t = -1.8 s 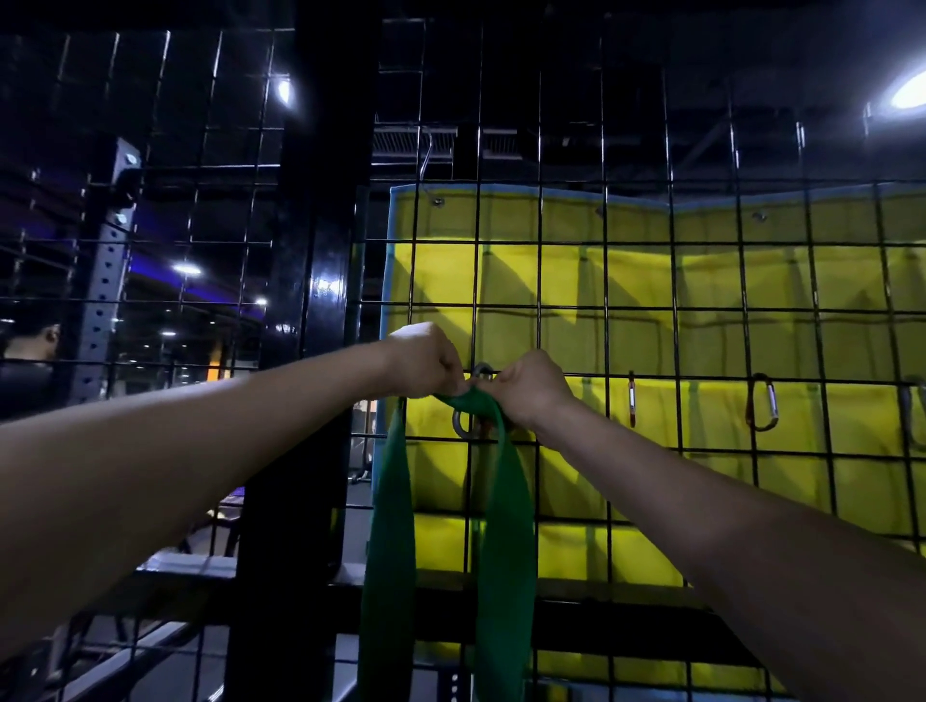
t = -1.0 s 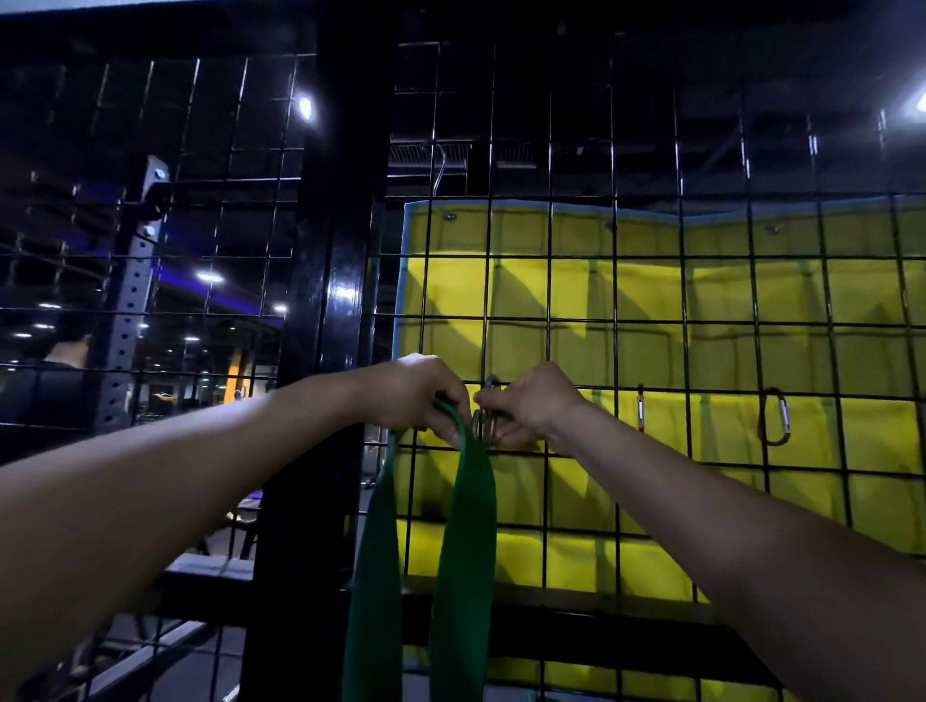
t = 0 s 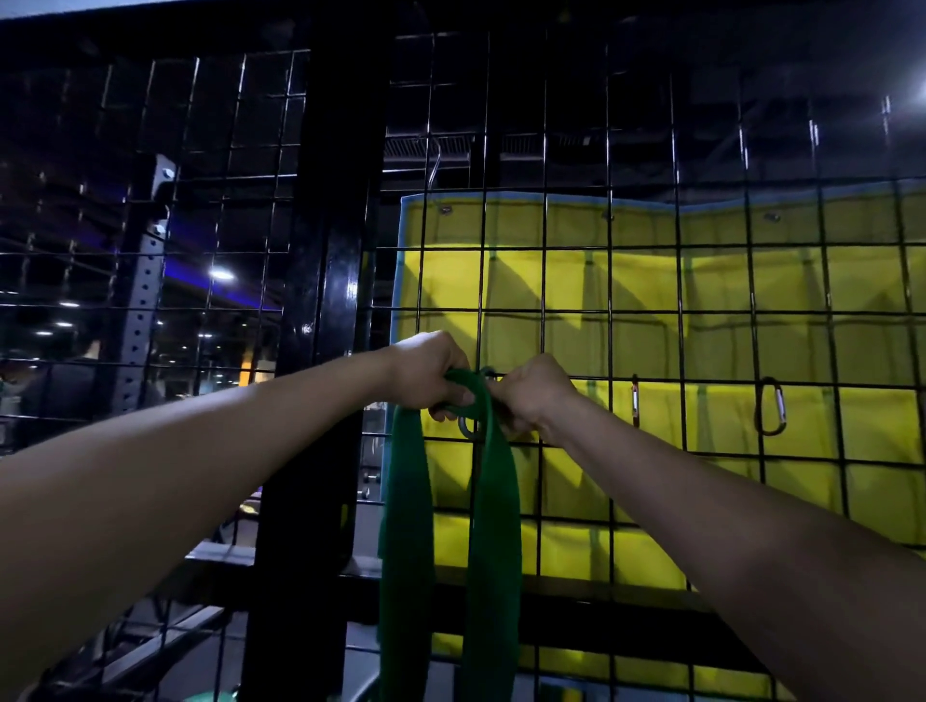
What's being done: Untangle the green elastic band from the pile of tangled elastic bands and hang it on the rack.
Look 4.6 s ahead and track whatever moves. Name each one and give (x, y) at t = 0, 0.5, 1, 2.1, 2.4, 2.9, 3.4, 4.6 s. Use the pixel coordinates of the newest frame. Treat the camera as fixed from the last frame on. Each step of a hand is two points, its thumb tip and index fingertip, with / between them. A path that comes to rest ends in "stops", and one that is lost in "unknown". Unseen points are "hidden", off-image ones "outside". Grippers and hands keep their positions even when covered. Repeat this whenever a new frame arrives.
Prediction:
green elastic band: (495, 521) (492, 517) (473, 505) (503, 510) (491, 471) (490, 479) (517, 533) (529, 681)
silver carabiner: (477, 408) (471, 404) (475, 399) (482, 404) (483, 379) (481, 385) (490, 399) (482, 399)
left hand: (471, 398)/(463, 408) (468, 375)/(470, 374) (463, 404)/(456, 412) (471, 397)/(473, 413) (459, 424)/(469, 439) (474, 397)/(477, 431) (506, 425)/(500, 416) (458, 584)/(427, 496)
right hand: (476, 383)/(489, 395) (458, 381)/(486, 392) (468, 387)/(486, 398) (471, 383)/(493, 399) (476, 381)/(508, 395) (468, 377)/(493, 391) (487, 383)/(487, 412) (494, 534)/(516, 464)

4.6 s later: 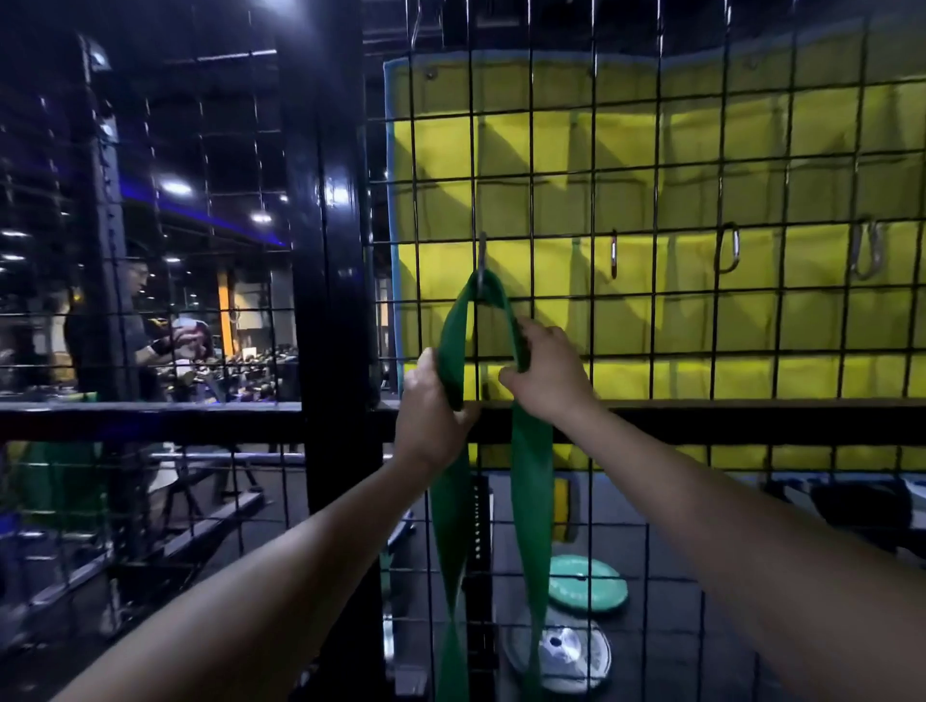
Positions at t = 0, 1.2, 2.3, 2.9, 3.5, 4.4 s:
green elastic band: (530, 463) (555, 596) outside outside outside outside
left hand: (472, 406)/(440, 344) (477, 667)/(463, 671) outside outside outside outside
right hand: (498, 366)/(513, 313) (568, 634)/(552, 653) outside outside outside outside

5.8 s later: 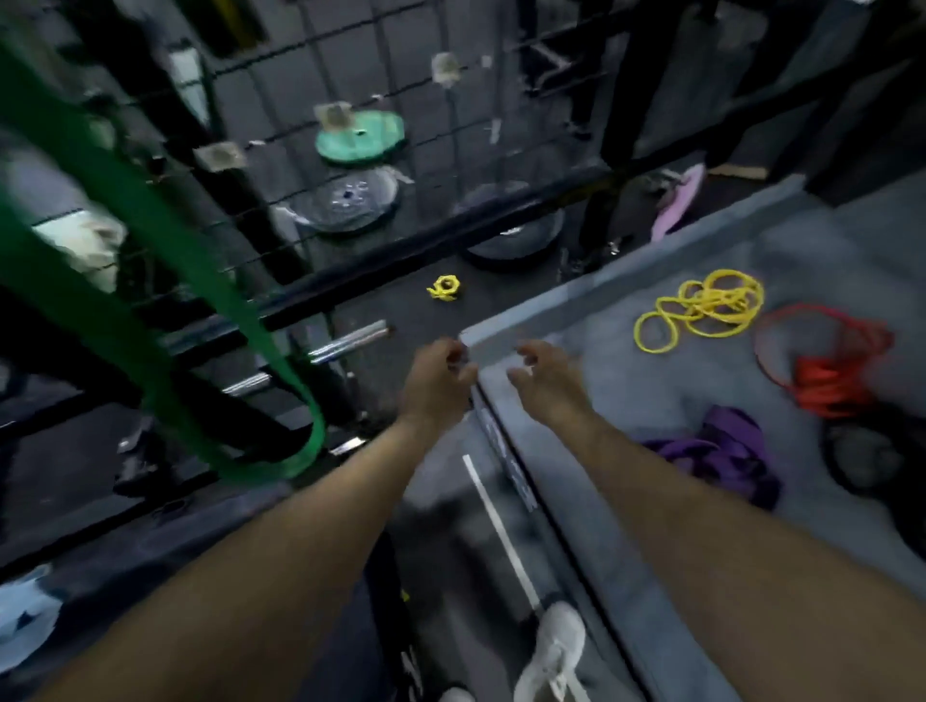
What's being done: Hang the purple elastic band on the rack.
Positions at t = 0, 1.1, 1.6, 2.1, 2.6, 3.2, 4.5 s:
purple elastic band: (723, 456) (704, 471) (721, 377) (632, 127) outside outside hidden
left hand: (469, 365)/(464, 357) (620, 457)/(621, 456) (665, 296)/(659, 308) outside outside unknown
right hand: (512, 368)/(519, 349) (683, 502)/(685, 492) (790, 329)/(799, 328) outside unknown

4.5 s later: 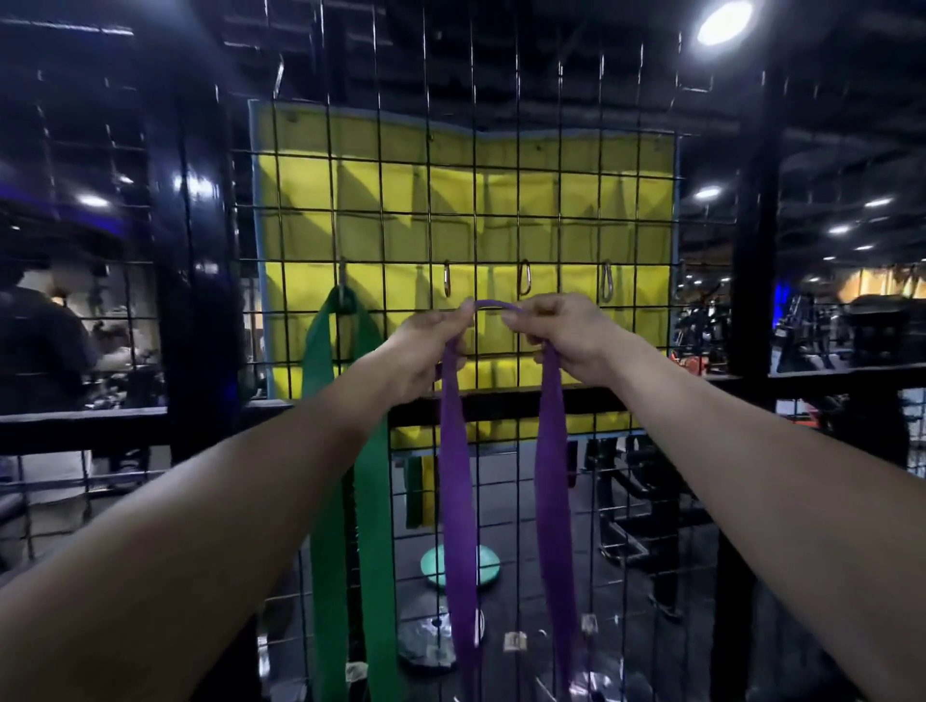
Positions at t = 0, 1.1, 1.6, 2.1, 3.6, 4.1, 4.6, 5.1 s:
purple elastic band: (459, 492) (447, 385) (440, 384) (446, 380) (434, 350) (444, 354) (457, 381) (463, 389)
left hand: (474, 303)/(479, 327) (437, 272)/(439, 273) (429, 275)/(427, 275) (433, 276)/(432, 275) (434, 256)/(431, 272) (429, 282)/(435, 293) (445, 285)/(441, 301) (450, 284)/(451, 293)
right hand: (498, 318)/(499, 318) (440, 266)/(453, 276) (440, 264)/(442, 275) (434, 268)/(445, 273) (437, 272)/(438, 279) (433, 274)/(439, 278) (436, 272)/(442, 284) (462, 283)/(453, 290)

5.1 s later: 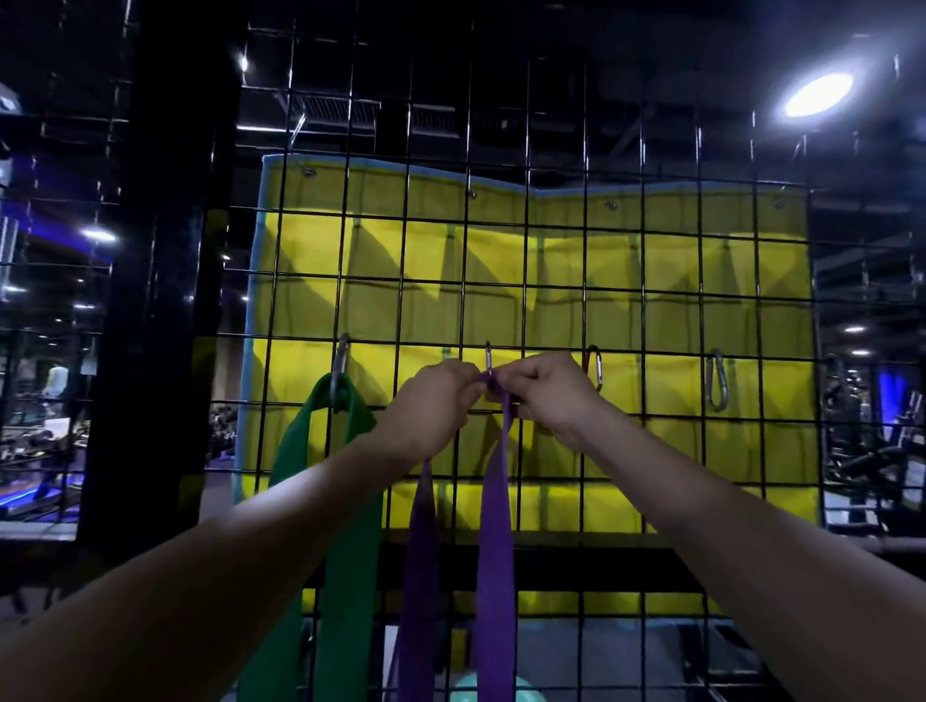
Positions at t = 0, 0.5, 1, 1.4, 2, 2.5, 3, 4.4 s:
purple elastic band: (495, 536) (510, 529) (508, 530) (502, 524) (500, 517) (502, 541) (494, 612) outside
left hand: (484, 376)/(486, 387) (486, 371)/(490, 368) (482, 366)/(488, 372) (479, 363)/(481, 370) (480, 371)/(481, 375) (466, 398)/(475, 371) (459, 526)/(467, 490) outside
right hand: (501, 375)/(489, 382) (498, 381)/(484, 384) (486, 355)/(488, 371) (474, 352)/(480, 361) (473, 358)/(486, 362) (483, 382)/(481, 372) (492, 513)/(488, 492) outside

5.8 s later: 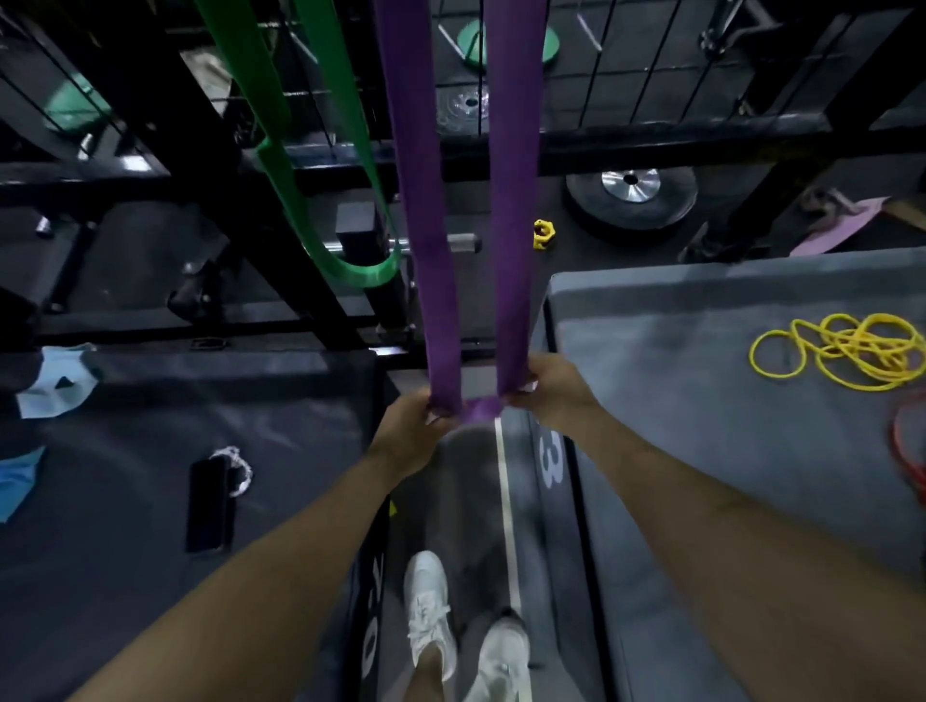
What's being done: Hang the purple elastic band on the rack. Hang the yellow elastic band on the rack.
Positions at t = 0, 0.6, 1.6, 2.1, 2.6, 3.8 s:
purple elastic band: (511, 232) (430, 279) (510, 223) stops
yellow elastic band: (854, 350) (854, 350) (854, 350) (854, 350) outside hidden
left hand: (454, 422)/(461, 414) (449, 377)/(445, 371) (781, 344)/(785, 319) (754, 349)/(767, 338) (829, 315)/(859, 297) unknown
right hand: (501, 403)/(501, 391) (521, 368)/(537, 366) (842, 375)/(859, 368) (793, 378)/(803, 387) (866, 314)/(867, 318) unknown

